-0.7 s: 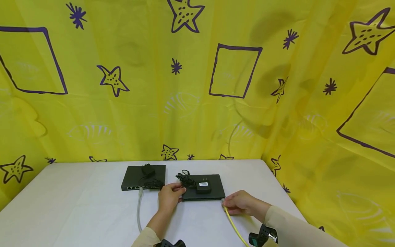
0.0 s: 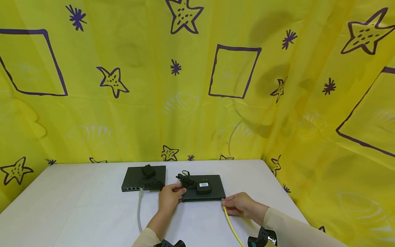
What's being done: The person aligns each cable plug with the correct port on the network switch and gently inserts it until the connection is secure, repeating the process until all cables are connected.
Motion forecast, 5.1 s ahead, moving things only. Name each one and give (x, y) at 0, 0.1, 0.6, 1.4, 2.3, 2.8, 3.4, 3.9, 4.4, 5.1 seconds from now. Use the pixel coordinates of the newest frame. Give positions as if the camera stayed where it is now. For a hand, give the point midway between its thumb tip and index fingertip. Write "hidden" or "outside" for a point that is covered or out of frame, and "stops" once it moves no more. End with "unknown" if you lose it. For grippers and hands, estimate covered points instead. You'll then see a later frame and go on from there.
black network switch with power adapter: (203, 188) (203, 188) (203, 188) (203, 188) (203, 188) (203, 188) (203, 188) (202, 185) (201, 181) (200, 176)
yellow ethernet cable: (236, 235) (236, 235) (235, 235) (233, 235) (233, 235) (233, 235) (233, 236) (232, 232) (229, 226) (227, 218)
left hand: (187, 190) (187, 190) (187, 190) (187, 189) (187, 189) (187, 189) (187, 188) (186, 184) (186, 181) (185, 177)
right hand: (225, 205) (225, 204) (225, 204) (227, 201) (226, 203) (226, 203) (226, 203) (225, 198) (224, 193) (222, 187)

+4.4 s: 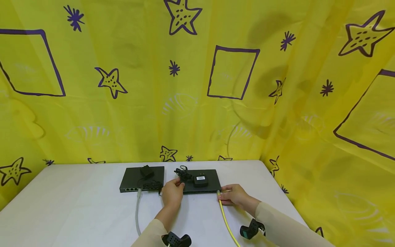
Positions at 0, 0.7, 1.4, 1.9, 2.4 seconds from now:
black network switch with power adapter: (199, 182) (198, 177) (197, 173) (197, 173) hidden
yellow ethernet cable: (227, 227) (225, 219) (223, 214) (223, 214) hidden
right hand: (223, 194) (221, 188) (218, 183) (218, 183) unknown

